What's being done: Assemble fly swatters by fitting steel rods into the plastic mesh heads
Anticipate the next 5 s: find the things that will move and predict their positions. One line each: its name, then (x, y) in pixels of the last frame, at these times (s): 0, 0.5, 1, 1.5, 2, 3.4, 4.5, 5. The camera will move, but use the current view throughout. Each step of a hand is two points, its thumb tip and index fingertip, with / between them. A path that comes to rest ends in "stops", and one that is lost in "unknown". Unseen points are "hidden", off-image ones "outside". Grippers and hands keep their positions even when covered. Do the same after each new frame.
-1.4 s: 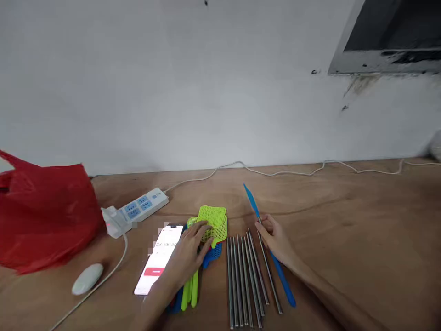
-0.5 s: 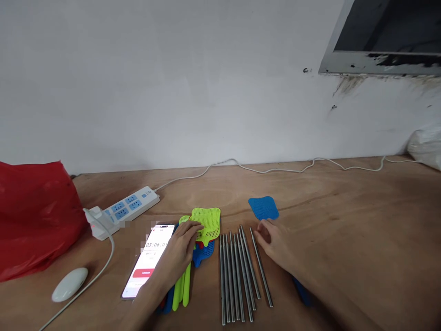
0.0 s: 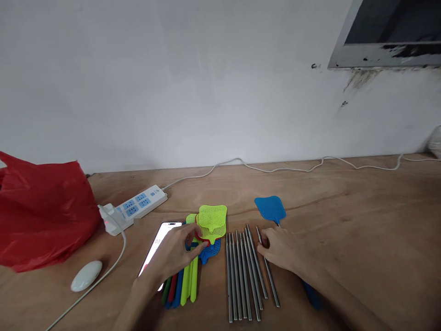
green swatter handle: (194, 279) (195, 279) (210, 273) (212, 261) (210, 260) (288, 294) (296, 305) (298, 308)
steel rod: (268, 266) (267, 265) (264, 249) (255, 233) (247, 245) (262, 239) (253, 270) (251, 273)
green mesh swatter head: (212, 217) (212, 217) (212, 217) (212, 217) (212, 217) (219, 237) (215, 237) (213, 237)
left hand: (206, 240)/(200, 239) (201, 270)/(196, 253) (219, 269)/(220, 251) (230, 259)/(229, 266) (229, 256)/(229, 263) (202, 253)/(215, 242) (220, 255)/(211, 237) (216, 244)/(208, 226)
right hand: (263, 244)/(268, 250) (262, 241)/(269, 249) (263, 224)/(270, 234) (263, 221)/(262, 225) (244, 246)/(241, 247) (256, 225)/(256, 241) (241, 258)/(247, 283) (239, 263)/(244, 283)

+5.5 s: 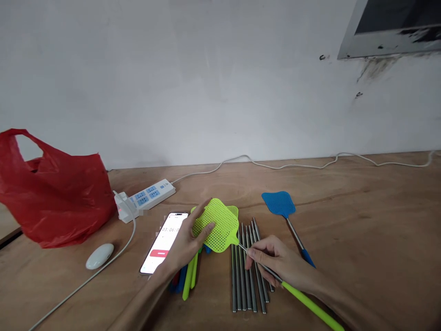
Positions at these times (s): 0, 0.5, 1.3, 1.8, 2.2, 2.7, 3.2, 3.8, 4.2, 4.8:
green swatter handle: (312, 306) (315, 303) (308, 298) (308, 298) (301, 296) (301, 282) (306, 274) (297, 275) stops
steel rod: (260, 263) (264, 258) (268, 244) (268, 245) (269, 240) (276, 234) (283, 228) (279, 231) stops
green mesh swatter head: (216, 225) (224, 220) (236, 204) (236, 204) (245, 198) (257, 192) (264, 195) (264, 200) stops
green swatter handle: hidden (195, 269) (195, 266) (196, 269) (196, 270) (199, 267) (204, 262) (208, 255) (212, 257) (215, 264)
steel rod: (264, 256) (264, 256) (264, 256) (264, 256) (264, 256) (264, 256) (264, 256) (262, 256) (267, 254) (267, 230)
left hand: (215, 222)/(214, 200) (208, 212)/(202, 194) (203, 248)/(196, 238) (204, 240)/(198, 240) (204, 248)/(198, 242) (211, 248)/(202, 243) (218, 243)/(211, 243) (221, 236)/(212, 235) (222, 246)/(216, 239) (232, 257)/(230, 250)
right hand: (244, 247)/(248, 272) (246, 237)/(244, 252) (255, 223)/(254, 236) (256, 223)/(254, 234) (257, 220)/(257, 227) (267, 218)/(267, 210) (279, 219)/(275, 215) (262, 236)/(258, 228) (268, 239)/(263, 227) (268, 216)/(270, 208)

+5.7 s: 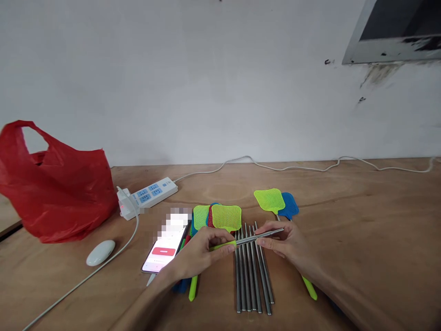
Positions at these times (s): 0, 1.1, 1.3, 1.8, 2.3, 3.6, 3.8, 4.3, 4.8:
green swatter handle: (218, 248) (206, 248) (202, 251) (193, 259) (191, 258) (221, 233) (226, 239) (247, 251) (297, 266)
steel rod: (260, 236) (245, 239) (255, 251) (255, 245) (254, 243) (256, 220) (257, 221) (269, 217) (272, 221)
left hand: (240, 249)/(236, 255) (228, 248)/(227, 248) (233, 257)/(227, 262) (213, 257)/(205, 267) (209, 257)/(204, 264) (226, 240)/(222, 243) (232, 245)/(228, 250) (234, 246)/(233, 258) (226, 239)/(226, 220)
right hand: (253, 242)/(254, 236) (262, 233)/(265, 246) (258, 251)/(271, 272) (286, 236)/(295, 254) (295, 235)/(294, 243) (270, 209)/(273, 228) (270, 208)/(270, 225) (271, 214)/(266, 219) (266, 215)/(268, 216)

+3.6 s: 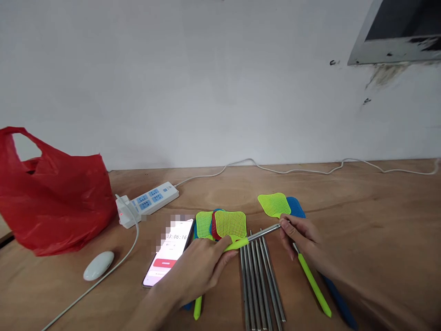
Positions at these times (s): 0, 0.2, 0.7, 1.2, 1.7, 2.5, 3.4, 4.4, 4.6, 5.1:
green swatter handle: (229, 247) (234, 253) (259, 269) (313, 286) (311, 297) stops
steel rod: (265, 232) (266, 233) (279, 229) (282, 233) (278, 239) stops
green swatter handle: (199, 299) (199, 299) (199, 299) (199, 299) (199, 299) (199, 299) (201, 294) (226, 268) (229, 261) (233, 260)
steel rod: (273, 275) (273, 275) (273, 275) (273, 275) (273, 275) (273, 275) (273, 275) (277, 276) (282, 274) (283, 260)
left hand: (232, 252)/(228, 254) (239, 257)/(234, 261) (241, 260)/(240, 271) (231, 249)/(231, 228) (233, 250)/(234, 237) (213, 235)/(204, 247) (202, 266)/(202, 261) (234, 262)/(225, 262) (227, 261)/(230, 264) (231, 263)/(238, 250)
right hand: (279, 219)/(281, 239) (278, 217)/(278, 234) (281, 224)/(274, 228) (274, 224)/(275, 225) (272, 237)/(267, 234) (268, 254)/(275, 258) (269, 255)/(276, 260) (275, 255)/(280, 261) (277, 254)/(283, 261) (278, 242)/(288, 249)

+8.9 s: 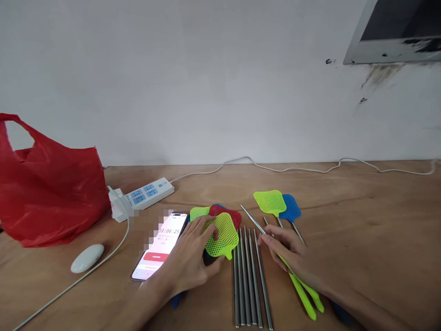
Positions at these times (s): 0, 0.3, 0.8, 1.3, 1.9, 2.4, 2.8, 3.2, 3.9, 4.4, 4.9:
green swatter handle: (296, 275) (298, 278) (308, 286) (321, 303) (322, 306) (322, 309) (323, 317) (323, 319) (312, 277) (314, 289) (321, 296)
steel rod: (259, 227) (257, 232) (259, 236) (262, 262) (262, 257) (261, 264) (262, 270) (263, 273) (285, 223) (287, 234) (292, 238)
green mesh swatter head: (221, 234) (220, 234) (217, 229) (216, 225) (215, 223) (211, 231) (214, 234) (214, 237) (261, 180) (264, 192) (276, 204)
left hand: (220, 256)/(218, 244) (219, 256)/(215, 246) (220, 246)/(211, 242) (223, 240)/(211, 236) (216, 229)/(210, 223) (209, 218)/(212, 210) (211, 221)/(211, 211) (211, 224)/(206, 212) (211, 223)/(211, 210) (207, 222)/(211, 214) (197, 232)/(203, 213)
right hand: (260, 232)/(260, 247) (257, 237)/(256, 251) (259, 238)/(255, 241) (255, 257)/(258, 273) (255, 251)/(256, 266) (254, 258)/(254, 268) (252, 263)/(246, 279) (250, 264)/(243, 279) (279, 211)/(277, 222) (279, 223)/(276, 218) (278, 229)/(281, 232)

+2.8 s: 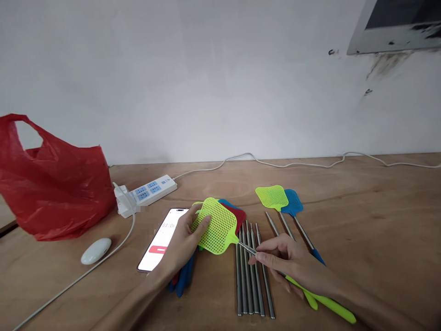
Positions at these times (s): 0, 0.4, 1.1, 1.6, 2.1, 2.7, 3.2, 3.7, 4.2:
green swatter handle: (302, 281) (302, 281) (302, 281) (302, 281) (302, 281) (303, 283) (301, 270) (267, 213) (258, 214)
steel rod: (274, 228) (274, 228) (274, 228) (274, 228) (274, 228) (269, 231) (270, 217) (310, 200) (294, 206)
green swatter handle: (320, 299) (320, 301) (310, 263) (314, 276) (321, 284) stops
steel rod: (263, 259) (263, 262) (285, 214) (288, 226) (293, 230) stops
green mesh swatter head: (215, 226) (216, 229) (261, 173) (264, 186) (277, 197) stops
green mesh swatter head: (200, 207) (200, 207) (200, 207) (200, 213) (203, 214) (204, 221) stops
left hand: (212, 214)/(212, 205) (212, 218)/(208, 207) (212, 216)/(212, 204) (208, 216)/(212, 208) (200, 226)/(205, 208) (203, 235)/(207, 213) (205, 239)/(206, 228) (211, 240)/(204, 229) (216, 241)/(204, 223)
right hand: (253, 254)/(248, 270) (251, 255)/(244, 270) (280, 205)/(278, 216) (280, 217)/(277, 212) (279, 223)/(283, 226) (275, 236)/(282, 244) (269, 223)/(277, 227) (300, 198)/(298, 202) (285, 207)/(280, 206)

